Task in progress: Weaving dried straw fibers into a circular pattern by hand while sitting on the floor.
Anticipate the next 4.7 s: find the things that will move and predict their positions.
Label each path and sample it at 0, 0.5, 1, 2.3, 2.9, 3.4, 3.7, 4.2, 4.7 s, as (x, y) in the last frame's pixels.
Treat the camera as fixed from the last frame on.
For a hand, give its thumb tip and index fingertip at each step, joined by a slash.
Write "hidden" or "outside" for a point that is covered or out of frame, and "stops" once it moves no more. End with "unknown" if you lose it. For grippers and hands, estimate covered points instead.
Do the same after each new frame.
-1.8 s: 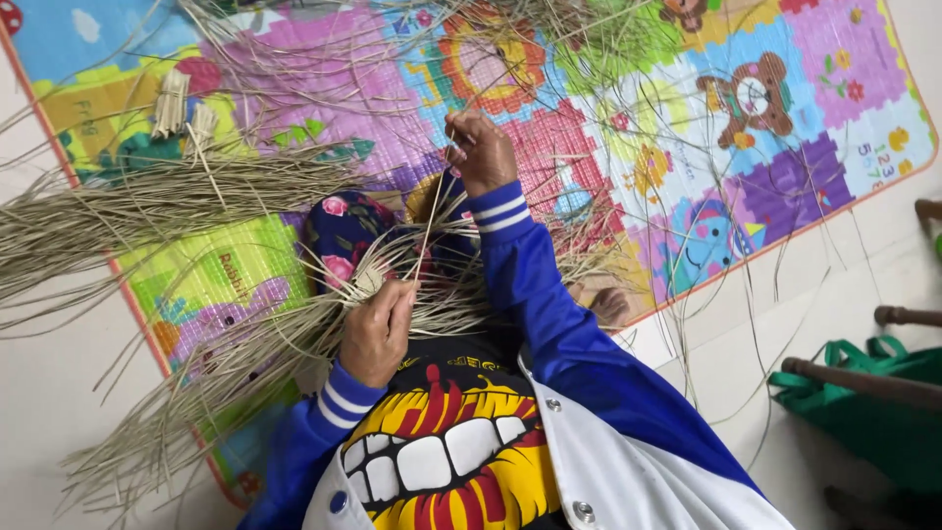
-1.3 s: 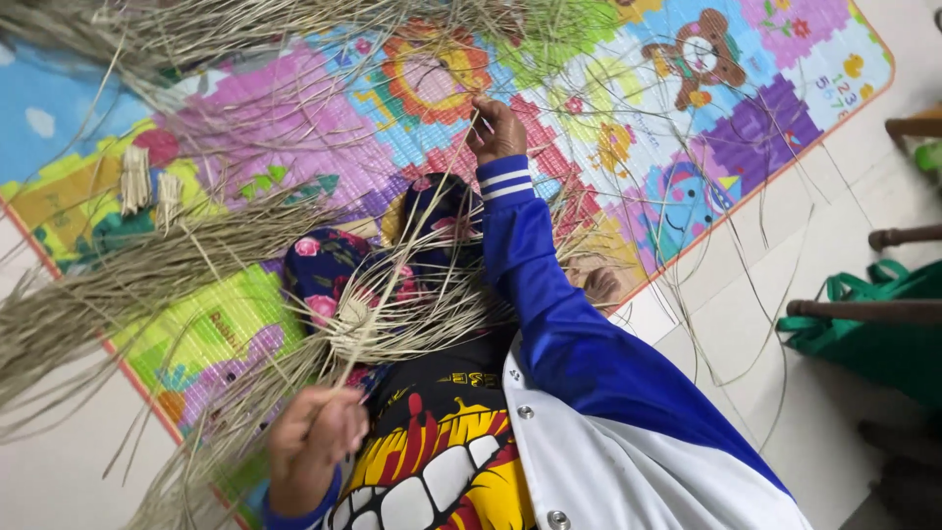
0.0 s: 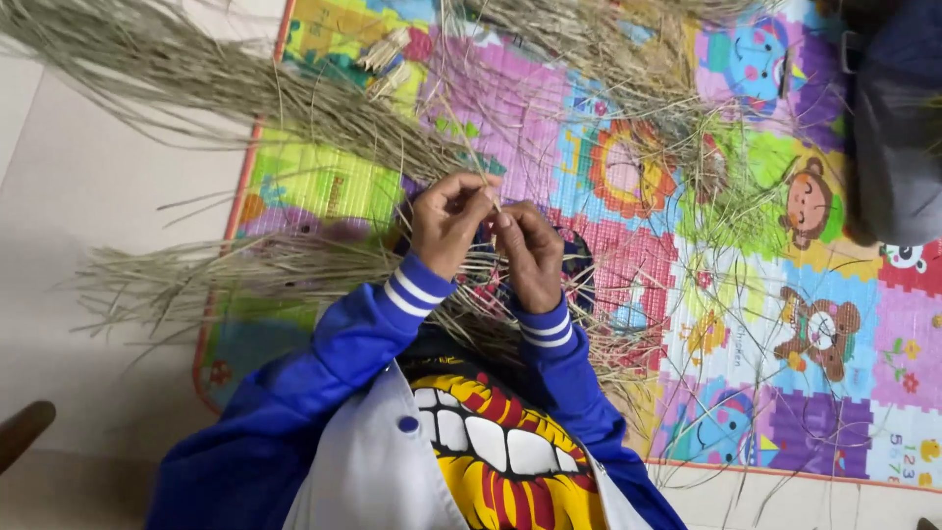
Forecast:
single long straw strand: (490, 194) (471, 171) (440, 160) (462, 190) (432, 215) (384, 188) (375, 196) (381, 255) (496, 223)
left hand: (491, 192)/(498, 181) (464, 149)/(467, 152) (412, 105)/(416, 106) (461, 201)/(468, 193) (431, 187)/(424, 188) (377, 150)/(370, 148) (348, 132)/(342, 128) (181, 137)/(181, 136) (485, 236)/(498, 206)
right hand: (500, 213)/(488, 226) (498, 238)/(497, 262) (501, 300)/(501, 319) (466, 215)/(459, 229) (429, 241)/(426, 254) (412, 272)/(410, 283) (441, 307)/(440, 317) (554, 347)/(545, 353) (494, 251)/(496, 243)

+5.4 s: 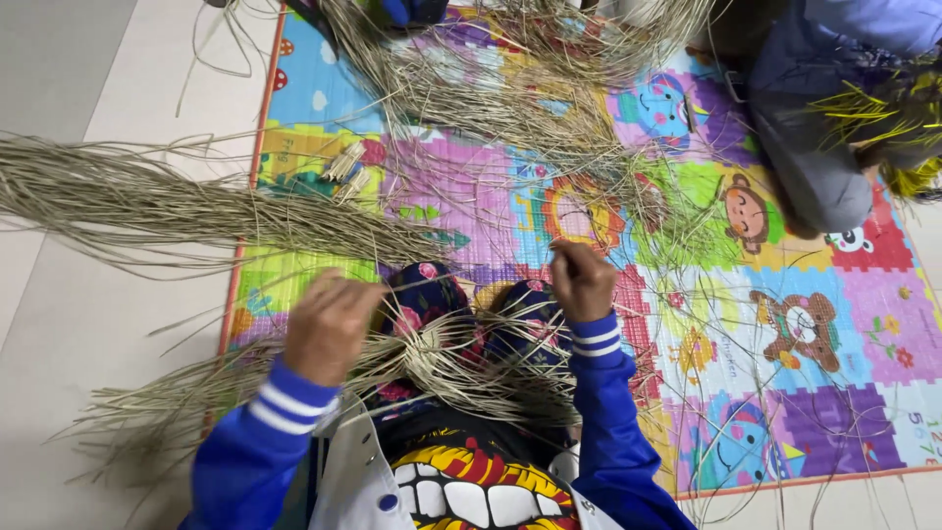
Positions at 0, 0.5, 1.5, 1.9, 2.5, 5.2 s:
single long straw strand: (464, 265) (354, 296) (432, 269) (233, 371) (301, 318) (387, 274)
left hand: (369, 298)/(380, 294) outside (345, 264)/(366, 263) outside outside (139, 285)/(157, 257)
right hand: (559, 252)/(551, 248) (696, 276)/(693, 270) (489, 282)/(472, 275) (534, 270)/(524, 264) (574, 269)/(568, 267) (606, 260)/(593, 252)

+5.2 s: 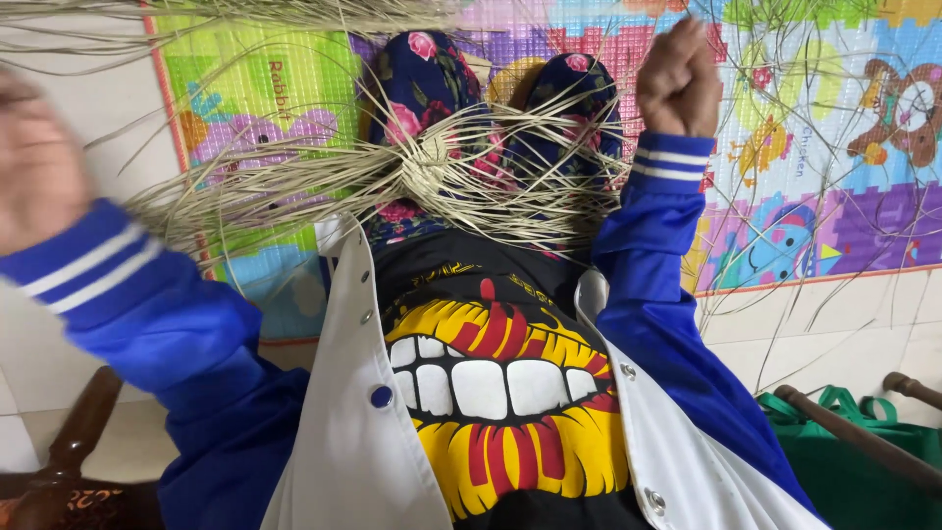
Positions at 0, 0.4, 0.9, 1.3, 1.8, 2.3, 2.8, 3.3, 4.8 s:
woven straw piece with long loose ends: (425, 166) (425, 166) (425, 166) (425, 166) (405, 162) (403, 165) (404, 166) (403, 174) (406, 180)
single long straw strand: (368, 66) (452, 99) (434, 112) (323, 130) (383, 145) (391, 150) hidden hidden hidden
left hand: outside (452, 118)/(451, 109) (432, 119)/(434, 111) (109, 138)/(131, 132) (384, 153)/(378, 144) (380, 162)/(376, 161) (392, 154)/(386, 147) (384, 171)/(374, 165) (403, 184)/(399, 176)
right hand: (711, 29)/(695, 15) (472, 110)/(464, 103) (446, 131)/(443, 125) (441, 124)/(437, 119) (422, 138)/(429, 139) (424, 142)/(428, 143) (420, 145)/(427, 147) (414, 143)/(430, 147) (395, 171)/(400, 158)

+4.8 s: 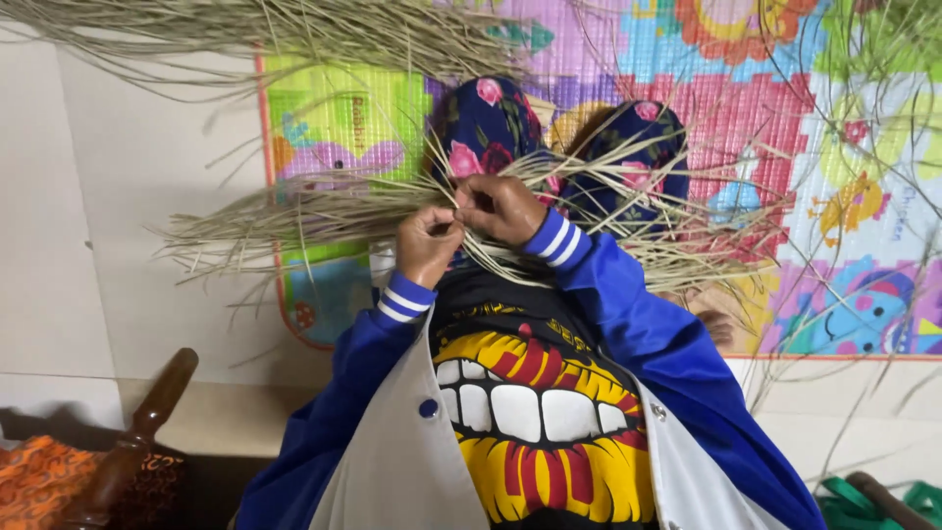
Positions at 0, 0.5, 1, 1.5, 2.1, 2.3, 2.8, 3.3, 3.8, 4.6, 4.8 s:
woven straw piece with long loose ends: (465, 224) (463, 223) (474, 221) (473, 218) (473, 220) (473, 219) (475, 222) (488, 218) stops
right hand: (456, 218)/(462, 206) (457, 233)/(462, 225) (476, 232)/(481, 230) (467, 219)/(471, 219) (470, 214)/(467, 200) (462, 218)/(463, 206) (482, 218)/(485, 206) (486, 242)/(498, 244) (478, 230)/(480, 230) (469, 214)/(473, 206) (462, 212)/(463, 207)

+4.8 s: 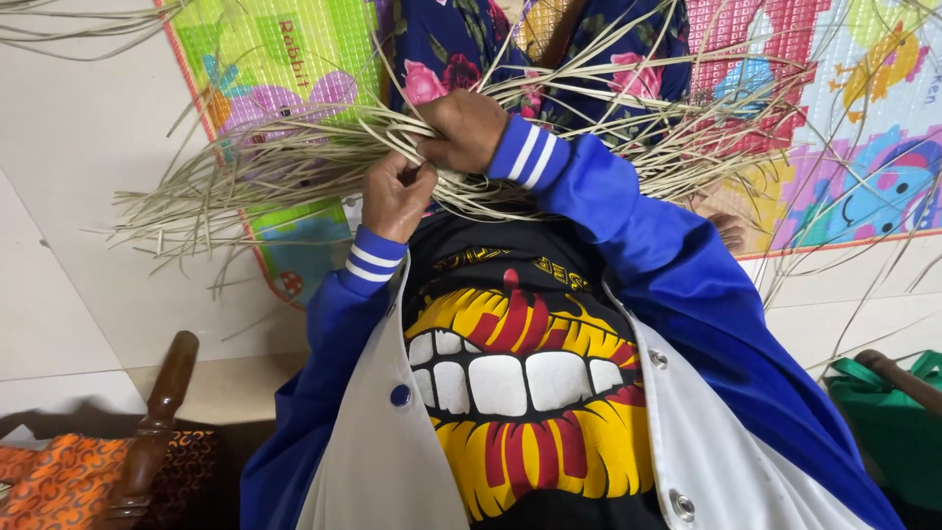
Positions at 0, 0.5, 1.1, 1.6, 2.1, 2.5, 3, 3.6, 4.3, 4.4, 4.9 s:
woven straw piece with long loose ends: (442, 162) (446, 158) (458, 141) (450, 153) stops
left hand: (430, 172)/(429, 177) (436, 162)/(441, 176) (441, 159)/(432, 182) (438, 163)/(433, 171) (442, 165)/(441, 157) (437, 167)/(429, 175) (430, 157)/(423, 181) (437, 152)/(429, 179) (442, 158)/(440, 167) (449, 162)/(446, 163) (436, 154)/(433, 154)
right hand: (425, 148)/(425, 141) (442, 180)/(450, 170) (468, 181)/(478, 176) (453, 176)/(460, 175) (439, 134)/(438, 112) (408, 127)/(415, 126) (453, 175)/(458, 167) (468, 166)/(495, 168) (433, 152)/(454, 147) (432, 156)/(441, 139) (465, 136)/(464, 117)

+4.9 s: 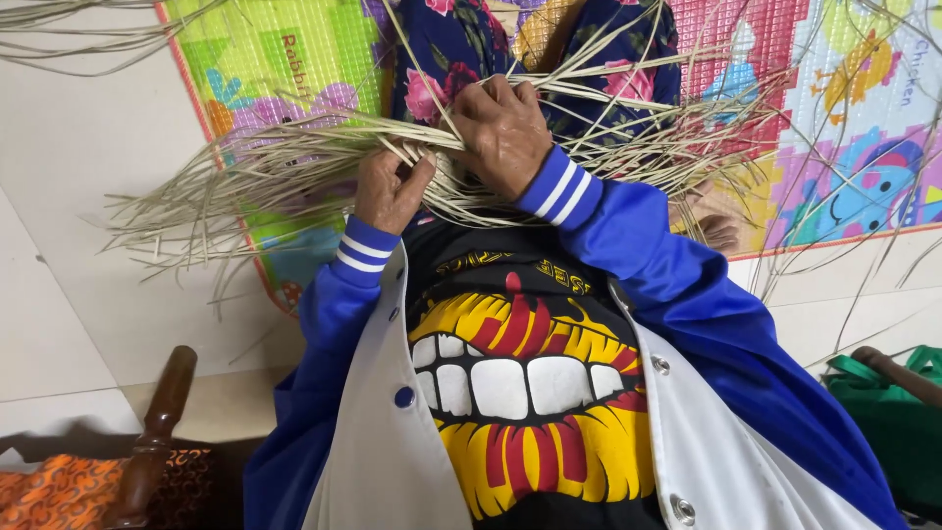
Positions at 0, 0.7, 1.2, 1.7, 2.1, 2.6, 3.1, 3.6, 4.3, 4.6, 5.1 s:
woven straw piece with long loose ends: (445, 165) (436, 158) (470, 125) (437, 125) (457, 117) (432, 144) (430, 142) (428, 136) (449, 153) (444, 161) (453, 160)
left hand: (431, 161)/(428, 161) (418, 144)/(420, 155) (454, 130)/(447, 125) (420, 119)/(417, 120) (437, 116)/(427, 110) (303, 76)/(303, 89) (363, 133)/(368, 138) (417, 129)/(415, 154) (438, 159)/(437, 146) (433, 157)/(431, 151) (438, 167)/(435, 171)
right hand: (459, 143)/(458, 124) (449, 167)/(458, 158) (476, 158)/(479, 153) (820, 122)/outside (489, 244)/(491, 212) (500, 192)/(483, 156) (475, 203)/(478, 162) (446, 167)/(440, 150) (453, 102)/(466, 52) (571, 159)/(586, 184) (498, 4)/(507, 13)

